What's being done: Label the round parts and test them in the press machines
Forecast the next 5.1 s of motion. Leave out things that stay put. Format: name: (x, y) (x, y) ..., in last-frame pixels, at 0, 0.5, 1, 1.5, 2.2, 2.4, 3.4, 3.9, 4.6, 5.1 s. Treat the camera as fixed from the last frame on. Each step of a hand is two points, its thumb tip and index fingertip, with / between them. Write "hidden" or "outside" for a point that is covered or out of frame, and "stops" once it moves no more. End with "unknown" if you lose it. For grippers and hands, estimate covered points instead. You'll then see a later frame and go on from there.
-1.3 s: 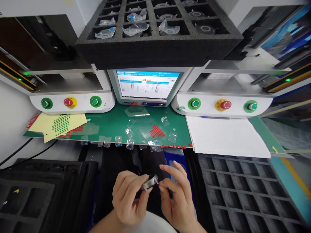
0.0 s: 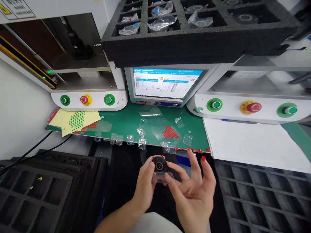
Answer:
round black and silver watch case: (159, 165) (163, 172) (163, 167) (238, 190) (251, 170) (250, 169) hidden hidden hidden (227, 173)
round black and silver watch case: hidden hidden hidden hidden hidden hidden hidden hidden outside (144, 193)
left hand: (156, 160)/(164, 160) (158, 175)/(160, 161) (158, 168)/(163, 162) (217, 185)/(216, 187) (230, 168)/(231, 170) (229, 170)/(231, 172) outside unknown
right hand: (172, 175)/(203, 158) (171, 177)/(207, 164) (170, 173)/(210, 167) (255, 189)/(305, 197) (296, 204)/outside (296, 207)/outside (149, 178)/(151, 175) (146, 177)/(147, 174) (144, 172)/(145, 171) (167, 189)/(168, 194)

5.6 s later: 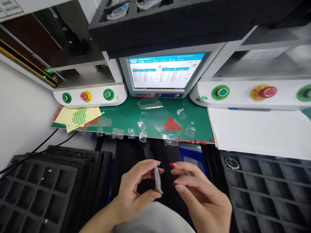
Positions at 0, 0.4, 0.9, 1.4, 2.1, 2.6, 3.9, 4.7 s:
left hand: (158, 196)/(155, 165) (157, 193)/(160, 167) (159, 197)/(163, 170) (159, 196)/(165, 171) (157, 193)/(165, 173) (158, 194)/(169, 171) (161, 181)/(167, 182) (156, 171)/(163, 184)
right hand: (175, 183)/(174, 188) (168, 186)/(169, 193) (169, 188)/(169, 192) (168, 189)/(169, 193) (165, 187)/(169, 192) (169, 181)/(161, 158) (164, 174)/(165, 163) (187, 185)/(185, 161)

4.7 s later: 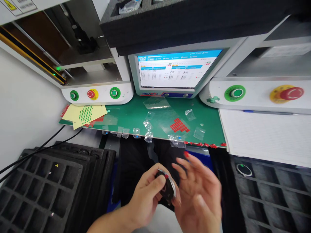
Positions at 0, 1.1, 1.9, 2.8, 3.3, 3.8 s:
round black and silver watch case: (166, 185) (168, 190) (172, 197) (175, 201) (174, 204) (166, 182)
left hand: (164, 173)/(171, 186) (168, 170)/(173, 184) (171, 178)/(173, 193) (171, 180)/(176, 194) (168, 182)/(171, 197) (167, 168)/(166, 175)
right hand: (199, 190)/(197, 164) (172, 189)/(196, 180) (176, 193)/(198, 185) (178, 197)/(203, 188) (175, 197)/(198, 188) (176, 181)/(191, 171)

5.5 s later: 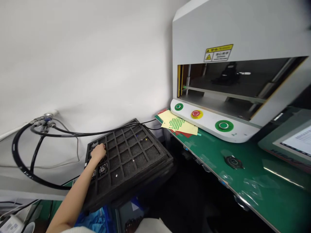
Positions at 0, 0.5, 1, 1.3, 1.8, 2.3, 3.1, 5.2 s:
round black and silver watch case: (104, 147) (103, 147) (155, 161) (223, 206) outside outside outside outside
left hand: (106, 147)/(104, 147) (104, 144)/(101, 147) (149, 157)/(149, 158) (214, 201)/(213, 198) outside outside outside outside

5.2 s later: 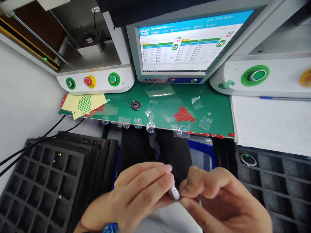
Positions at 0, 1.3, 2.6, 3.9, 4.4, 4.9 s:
round black and silver watch case: (173, 191) (162, 169) (173, 173) (182, 212) (197, 162) (207, 134)
left hand: (170, 195)/(178, 178) (167, 164)/(165, 174) (180, 179)/(188, 175) (171, 190)/(187, 211) (151, 130)/(158, 127) (134, 105)/(136, 97)

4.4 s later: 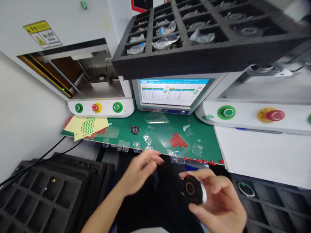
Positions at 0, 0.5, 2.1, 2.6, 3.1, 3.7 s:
round black and silver watch case: (135, 129) (135, 128) (155, 129) stops
round black and silver watch case: (194, 190) (201, 162) (171, 132) stops
round black and silver watch case: (101, 78) (101, 78) hidden hidden (98, 96) (131, 124)
round black and silver watch case: (262, 68) hidden hidden hidden (268, 114) (235, 133)
left hand: (152, 157)/(158, 154) (136, 130)/(138, 123) unknown
right hand: (189, 199)/(208, 193) (199, 165)/(212, 163) unknown

